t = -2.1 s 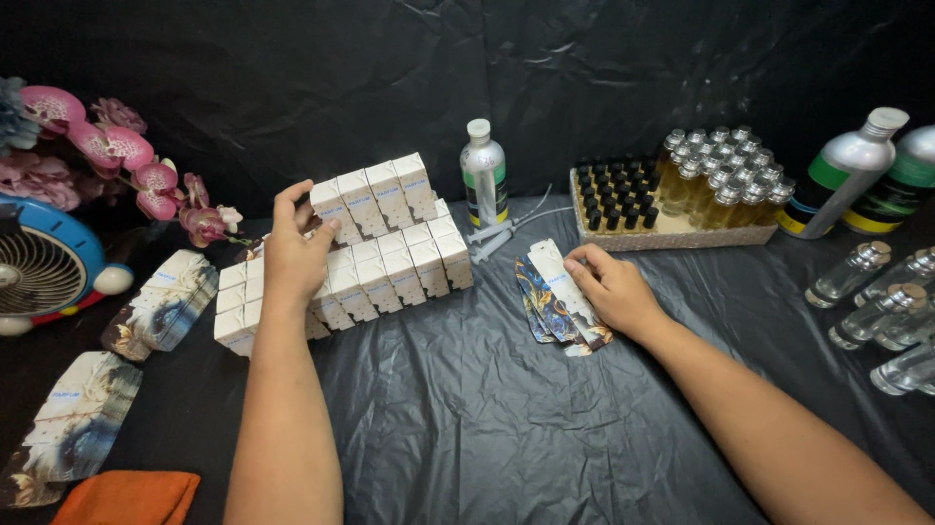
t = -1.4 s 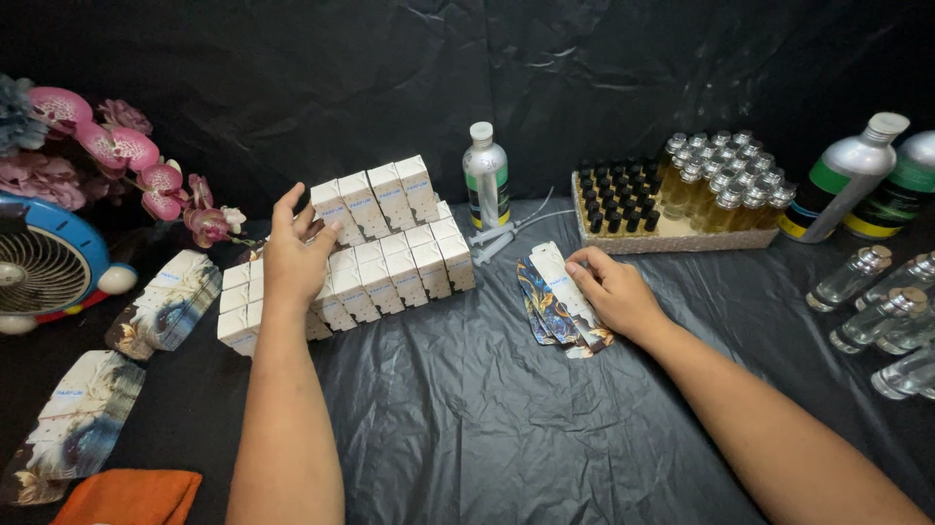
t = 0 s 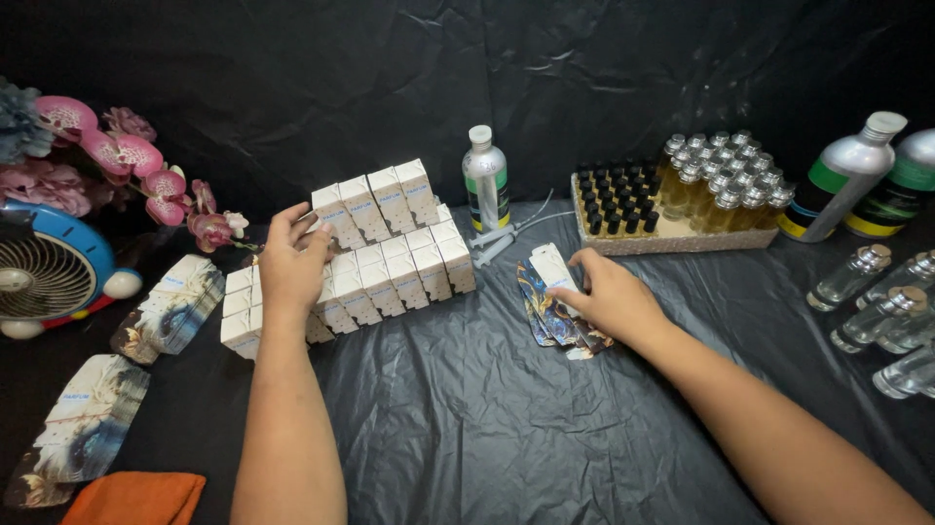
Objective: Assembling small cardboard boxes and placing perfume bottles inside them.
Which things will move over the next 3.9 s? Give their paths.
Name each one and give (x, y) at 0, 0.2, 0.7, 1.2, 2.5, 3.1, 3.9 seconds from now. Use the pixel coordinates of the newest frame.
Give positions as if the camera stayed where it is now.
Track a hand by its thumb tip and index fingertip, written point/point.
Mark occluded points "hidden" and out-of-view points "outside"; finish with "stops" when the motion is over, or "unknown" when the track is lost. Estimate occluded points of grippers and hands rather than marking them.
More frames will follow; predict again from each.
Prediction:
white patterned cardboard perfume box: (561, 286) (562, 286) (565, 277) (554, 257) (536, 292) (534, 334) (547, 273)
left hand: (325, 228)/(303, 207) (283, 219)/(267, 216) (484, 253)/(486, 256) (534, 285)/(525, 264) (539, 314)/(566, 296) (555, 342)/(563, 374) (571, 315)/(552, 295)
right hand: (556, 292)/(573, 268) (548, 317)/(571, 273) (563, 291)/(572, 253) (555, 266)/(555, 258) (561, 249)/(561, 231) (559, 327)/(553, 310) (555, 278)/(564, 225)

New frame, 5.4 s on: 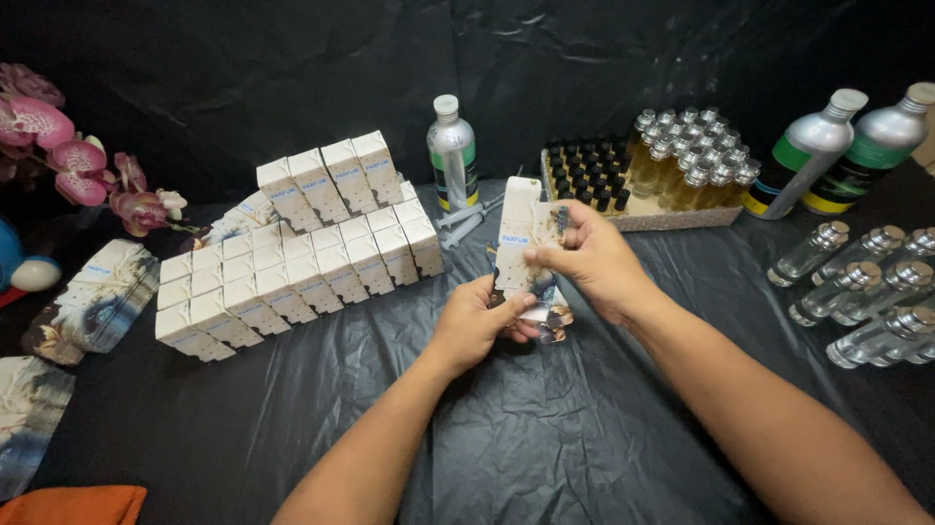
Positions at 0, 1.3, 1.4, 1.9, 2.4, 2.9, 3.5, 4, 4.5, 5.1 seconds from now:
white patterned cardboard perfume box: (526, 248) (522, 248) (526, 250) (521, 252) (519, 254) (522, 254) (525, 241) (512, 262) (529, 272) (528, 274)
left hand: (535, 296)/(526, 300) (530, 296)/(522, 303) (533, 298)/(525, 305) (532, 299)/(519, 294) (535, 303)/(521, 287) (532, 304)/(522, 283) (503, 283)/(480, 232) (524, 282)/(495, 230) (527, 293)/(520, 245) (529, 294)/(497, 225)
right hand: (522, 257)/(530, 211) (522, 252)/(533, 199) (531, 235)/(546, 188) (528, 239)/(537, 222) (518, 269)/(530, 211) (531, 243)/(538, 213) (556, 210)/(557, 215) (527, 246)/(529, 252) (541, 233)/(537, 249) (528, 252)/(514, 230)

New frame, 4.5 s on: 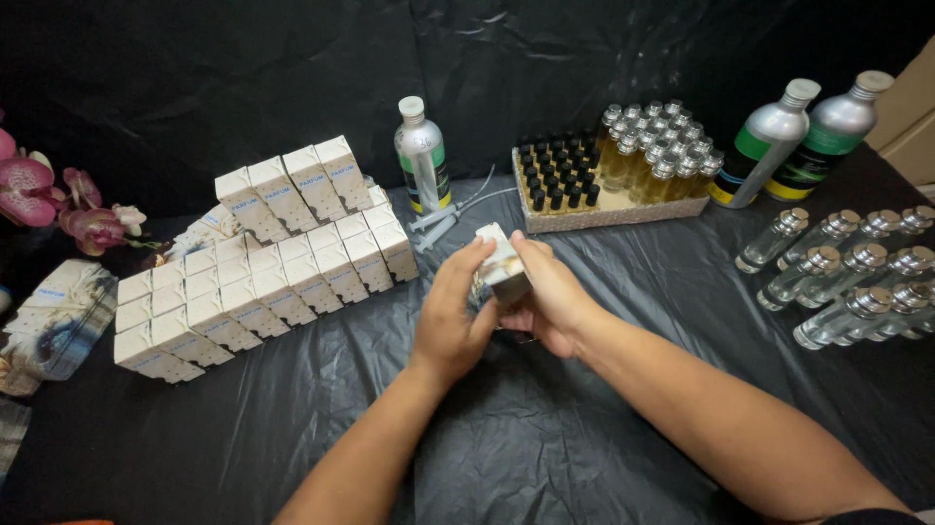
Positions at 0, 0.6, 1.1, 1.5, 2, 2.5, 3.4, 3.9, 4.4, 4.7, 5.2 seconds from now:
white patterned cardboard perfume box: (503, 271) (500, 273) (502, 280) (523, 298) (523, 300) (518, 300) (502, 288) (476, 265) (514, 277) (511, 272) (500, 267)
left hand: (502, 293)/(492, 244) (503, 293)/(467, 225) (505, 298)/(487, 243) (525, 316)/(514, 259) (527, 317)/(518, 259) (520, 315)/(511, 257) (500, 294)/(469, 245) (468, 268)/(433, 229) (509, 303)/(492, 262) (507, 302)/(490, 270) (505, 301)/(480, 269)
right hand: (513, 232)/(511, 247) (499, 251)/(485, 230) (510, 240)/(508, 221) (508, 223)/(500, 220) (514, 231)/(506, 216) (524, 229)/(500, 218) (510, 253)/(488, 243) (517, 275)/(490, 223) (541, 234)/(531, 196) (591, 146)/(588, 129) (609, 174)/(597, 157)

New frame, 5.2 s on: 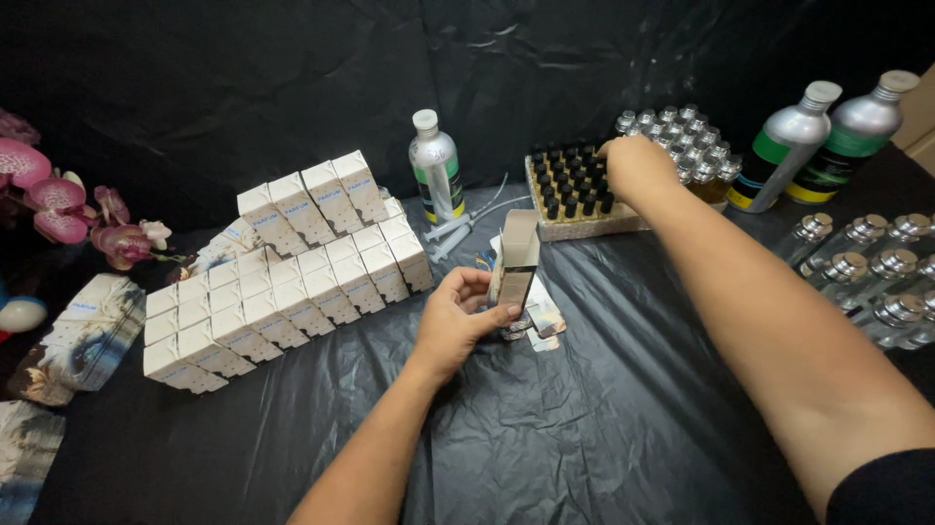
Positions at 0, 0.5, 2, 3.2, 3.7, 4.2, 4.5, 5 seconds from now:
white patterned cardboard perfume box: (513, 277) (508, 275) (508, 293) (509, 293) (513, 297) (510, 299) (512, 300) (523, 309)
left hand: (518, 310)/(492, 279) (521, 310)/(501, 273) (523, 308)/(504, 275) (513, 304)/(490, 246) (518, 308)/(502, 254) (513, 305)/(501, 256) (517, 307)/(508, 260) (528, 313)/(521, 267)
right hand: (621, 181)/(609, 163) (621, 170)/(614, 166) (510, 258)/(502, 243) (517, 281)/(503, 250) (517, 260)/(516, 198) (513, 262)/(496, 226) (521, 255)/(500, 221) (515, 245)/(508, 239)

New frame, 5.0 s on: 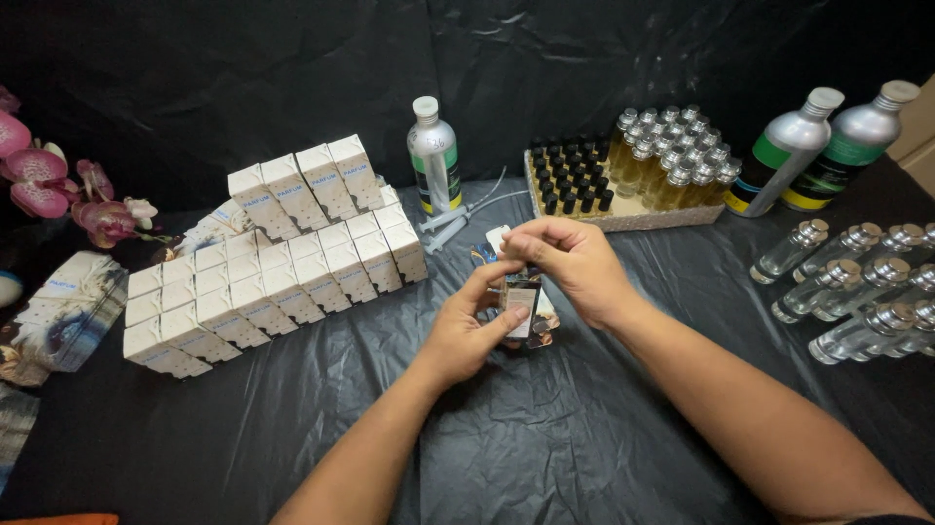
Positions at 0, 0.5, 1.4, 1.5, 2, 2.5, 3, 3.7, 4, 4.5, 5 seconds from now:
white patterned cardboard perfume box: (519, 303) (521, 306) (505, 296) (505, 296) (499, 284) (492, 255) (488, 255) (217, 194) (199, 214) (219, 212) (225, 214)
left hand: (524, 307)/(518, 260) (525, 310)/(518, 264) (510, 297)/(482, 252) (511, 296)/(482, 251) (504, 286)/(478, 248) (492, 271)/(466, 248) (485, 262)/(459, 213) (215, 202)/(157, 167) (192, 224)/(152, 188) (216, 222)/(186, 186) (220, 222)/(199, 185)
right hand: (514, 238)/(506, 232) (514, 241)/(512, 227) (518, 250)/(494, 242) (518, 251)/(494, 242) (509, 261)/(495, 243) (500, 270)/(500, 213) (491, 304)/(492, 206) (539, 249)/(531, 228) stops

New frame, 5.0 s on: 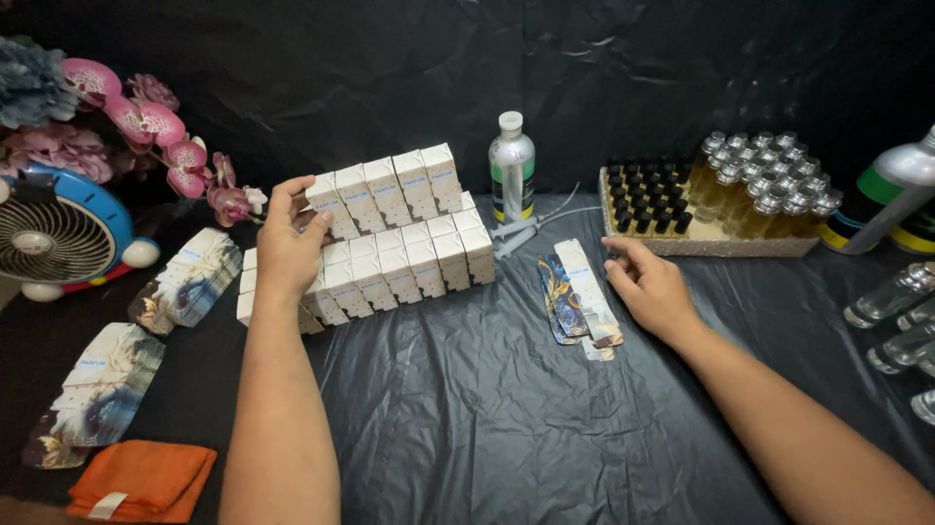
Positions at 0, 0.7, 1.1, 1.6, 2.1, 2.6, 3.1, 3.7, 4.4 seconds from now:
left hand: (326, 214)/(314, 181) (328, 212)/(311, 180) (327, 214)/(310, 179) (326, 215)/(310, 179) (322, 214)/(295, 179) (328, 215)/(302, 183) (325, 211)/(308, 175) (319, 208)/(320, 178) (321, 208)/(306, 169)

